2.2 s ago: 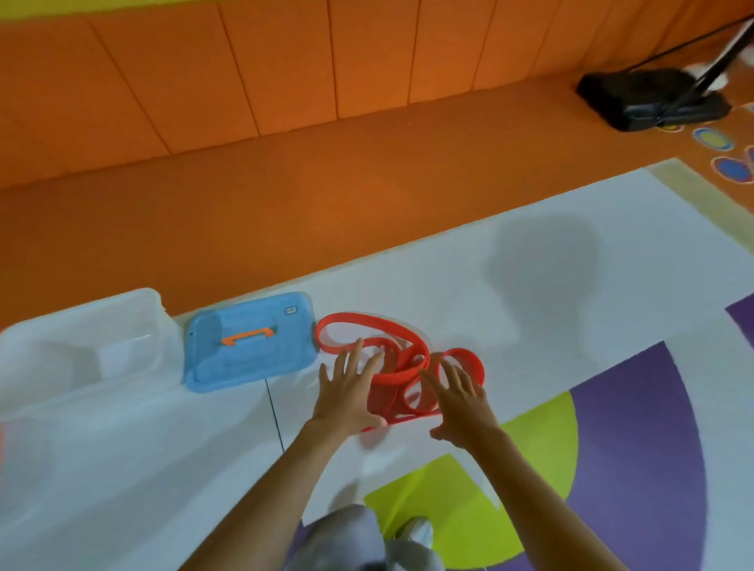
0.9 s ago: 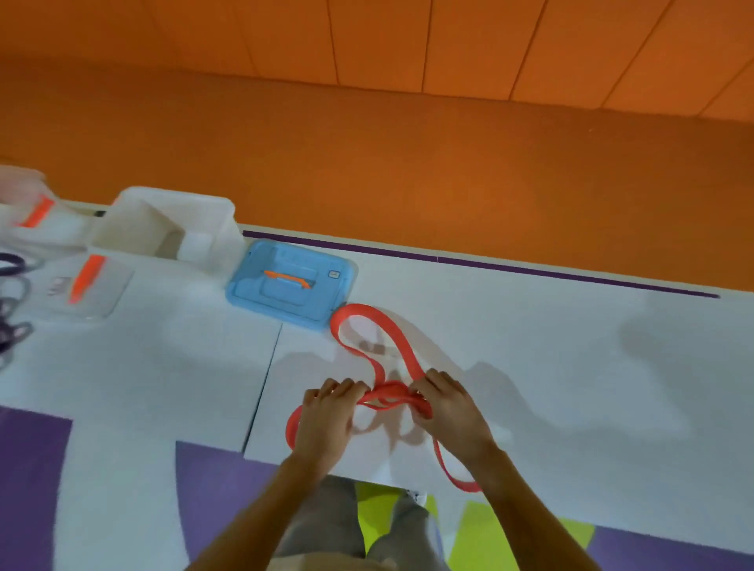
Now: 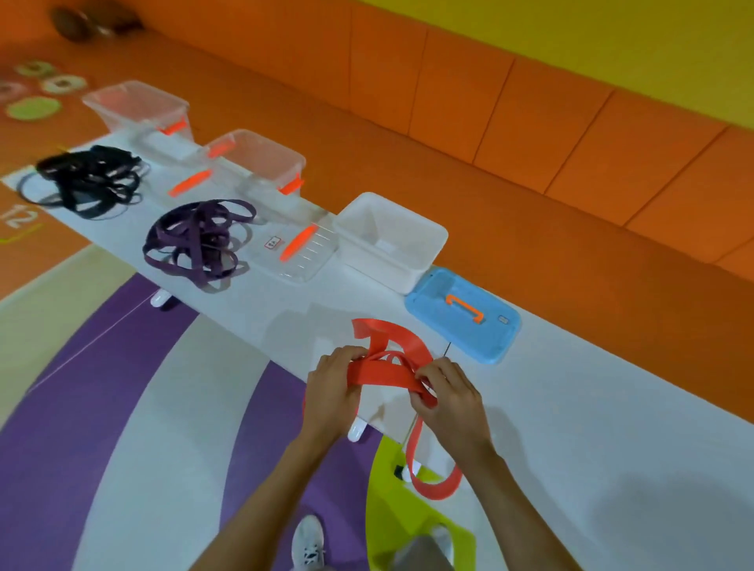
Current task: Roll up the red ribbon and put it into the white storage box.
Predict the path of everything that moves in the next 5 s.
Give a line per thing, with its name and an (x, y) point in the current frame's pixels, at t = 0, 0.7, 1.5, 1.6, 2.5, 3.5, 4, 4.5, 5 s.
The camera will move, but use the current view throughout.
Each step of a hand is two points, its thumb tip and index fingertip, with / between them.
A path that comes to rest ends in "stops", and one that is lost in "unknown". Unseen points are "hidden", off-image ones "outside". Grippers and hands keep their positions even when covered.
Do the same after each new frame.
red ribbon: (386, 370) (335, 305) (323, 302) (319, 302) (313, 255) (327, 247) (329, 239) (339, 230) (347, 199)
left hand: (354, 376)/(366, 353) (308, 299)/(319, 286) (299, 288)/(296, 278) (294, 287)/(292, 278) (338, 235)/(333, 223) (335, 253)/(331, 235) (336, 240)/(338, 217) (348, 237)/(354, 210) (349, 203)/(350, 180)
right hand: (420, 391)/(422, 381) (346, 322)/(358, 311) (342, 323)/(350, 309) (337, 320)/(348, 303) (332, 224)/(334, 224) (349, 242)/(357, 246) (351, 243)/(344, 251) (356, 225)/(359, 230) (365, 199)/(366, 200)

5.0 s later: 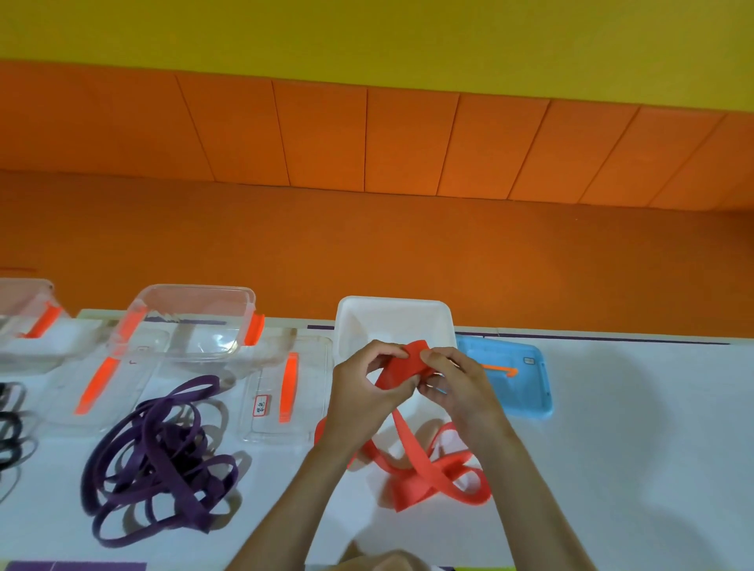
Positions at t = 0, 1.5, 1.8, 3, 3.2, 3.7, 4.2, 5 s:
red ribbon: (403, 367) (387, 338) (393, 284) (429, 345) (414, 349) (382, 375) (413, 363) (403, 383)
left hand: (416, 377)/(406, 350) (395, 356)/(384, 316) (404, 298)/(386, 263) (429, 367)/(407, 344) (414, 364)/(396, 333) (389, 389)/(382, 354) (408, 382)/(405, 340) (397, 395)/(394, 366)
right hand: (419, 356)/(423, 358) (407, 315)/(401, 320) (416, 271)/(424, 275) (438, 350)/(435, 329) (422, 362)/(419, 339) (389, 391)/(387, 366) (427, 357)/(429, 341) (415, 395)/(424, 356)

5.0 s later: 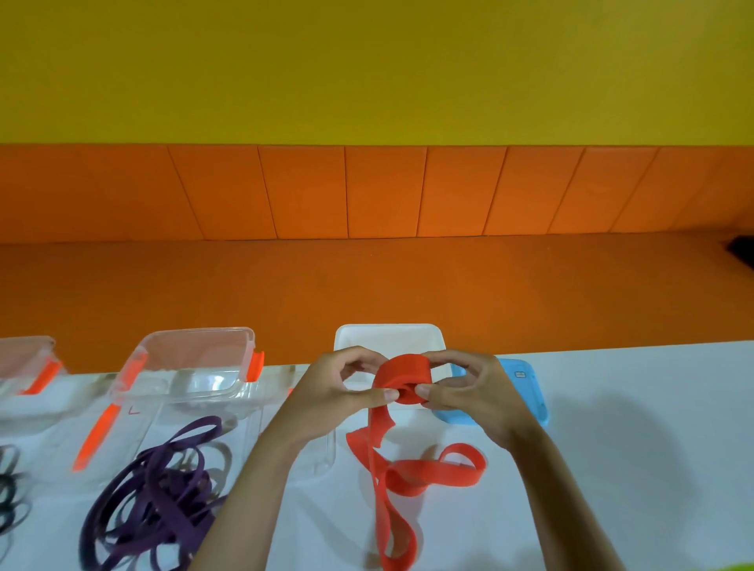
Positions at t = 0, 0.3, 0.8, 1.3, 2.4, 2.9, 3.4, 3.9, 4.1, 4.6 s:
red ribbon: (403, 377) (413, 367) (413, 359) (405, 360) (394, 327) (384, 323) (386, 324) (381, 291) (382, 298) (393, 332)
left hand: (399, 389)/(393, 366) (405, 381)/(400, 353) (407, 375)/(395, 332) (403, 368)/(388, 332) (384, 333)/(374, 302) (372, 323)/(366, 301) (378, 316)/(362, 292) (374, 295)/(355, 252) (383, 299)/(361, 254) (377, 337)/(367, 307)
right hand: (415, 382)/(419, 351) (425, 381)/(428, 359) (423, 363)/(431, 342) (411, 373)/(419, 343) (419, 324)/(413, 310) (394, 339)/(400, 311) (388, 335)/(393, 308) (393, 303)/(389, 291) (389, 315)/(390, 290) (395, 348)/(401, 333)

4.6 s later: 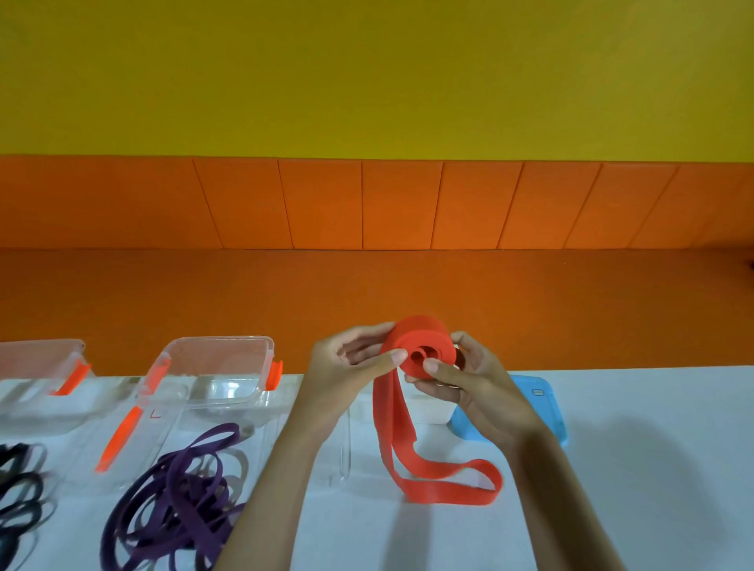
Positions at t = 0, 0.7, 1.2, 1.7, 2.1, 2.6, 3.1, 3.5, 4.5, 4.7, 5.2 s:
red ribbon: (419, 346) (406, 332) (410, 348) (410, 357) (406, 369) (401, 360) (410, 369) (410, 366) (406, 363) (404, 370) (399, 374)
left hand: (405, 351)/(394, 321) (390, 335)/(384, 295) (404, 353)/(391, 310) (404, 363)/(396, 330) (404, 378)/(396, 350) (393, 370)/(384, 331) (404, 386)/(392, 357) (395, 383)/(384, 346) (391, 374)/(381, 343) (386, 363)/(380, 338) (394, 377)/(387, 349)
right hand: (421, 363)/(427, 347) (414, 355)/(409, 335) (414, 365)/(418, 353) (416, 372)/(418, 356) (417, 374)/(421, 365) (421, 383)/(425, 348) (419, 387)/(414, 363) (416, 380)/(419, 360) (425, 379)/(425, 352) (419, 387)/(421, 372) (409, 390)/(410, 351)

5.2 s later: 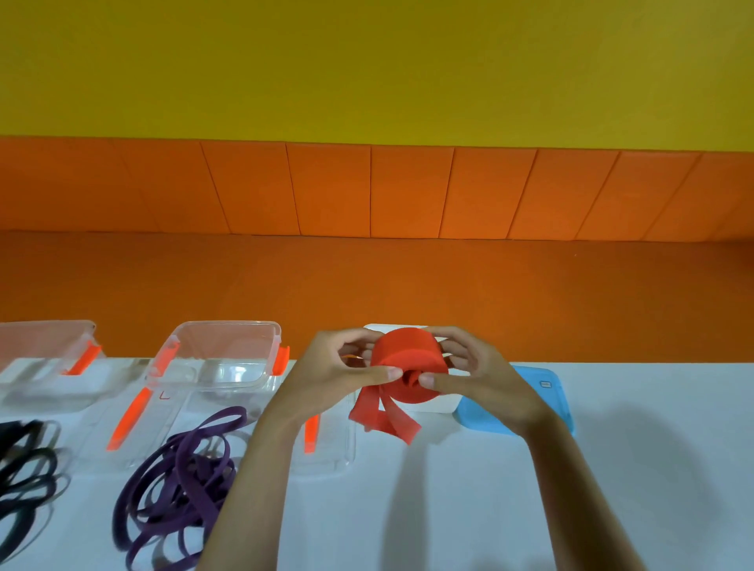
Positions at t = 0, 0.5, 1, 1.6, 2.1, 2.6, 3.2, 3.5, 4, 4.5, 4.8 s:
red ribbon: (408, 363) (399, 380) (404, 382) (416, 378) (411, 386) (418, 388) (424, 391) (444, 374) (456, 379) (445, 390) (445, 401)
left hand: (402, 366)/(396, 338) (397, 385)/(394, 356) (404, 398)/(398, 360) (397, 393)/(387, 365) (397, 394)/(388, 358) (413, 396)/(398, 355) (383, 454)/(371, 415) (364, 471)/(354, 444) (362, 468)/(345, 462) (356, 479)/(343, 448) (407, 426)/(389, 367)
right hand: (417, 380)/(419, 340) (410, 392)/(412, 355) (411, 393)/(416, 355) (427, 385)/(429, 357) (424, 384)/(424, 358) (412, 394)/(412, 357) (422, 384)/(426, 351) (445, 354)/(449, 335) (467, 350)/(465, 342) (445, 371)/(455, 353) (440, 397)/(447, 363)

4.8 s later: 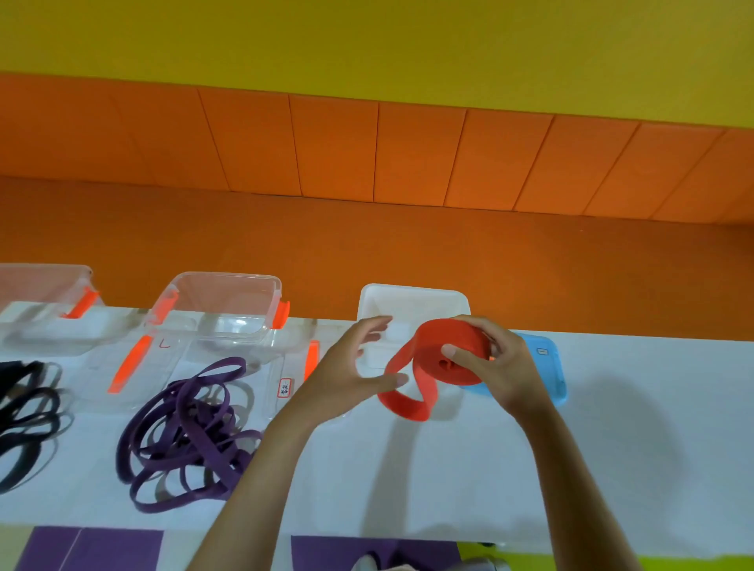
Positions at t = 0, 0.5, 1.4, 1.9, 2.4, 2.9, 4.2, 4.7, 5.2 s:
red ribbon: (449, 352) (441, 364) (409, 373) (427, 362) (410, 350) (406, 374) (410, 324) (418, 320) (412, 334)
left hand: (408, 376)/(393, 319) (426, 378)/(418, 340) (406, 383)/(406, 337) (401, 359)/(394, 324) (385, 350)/(381, 316) (391, 363)/(365, 347) (396, 313)/(381, 300) (409, 310)/(398, 306) (404, 328)/(394, 320)
right hand: (444, 348)/(454, 315) (435, 360)/(443, 326) (422, 385)/(420, 350) (445, 372)/(447, 348) (429, 359)/(430, 335) (419, 367)/(421, 333) (435, 328)/(435, 329) (435, 323)/(435, 319) (419, 331)/(428, 334)

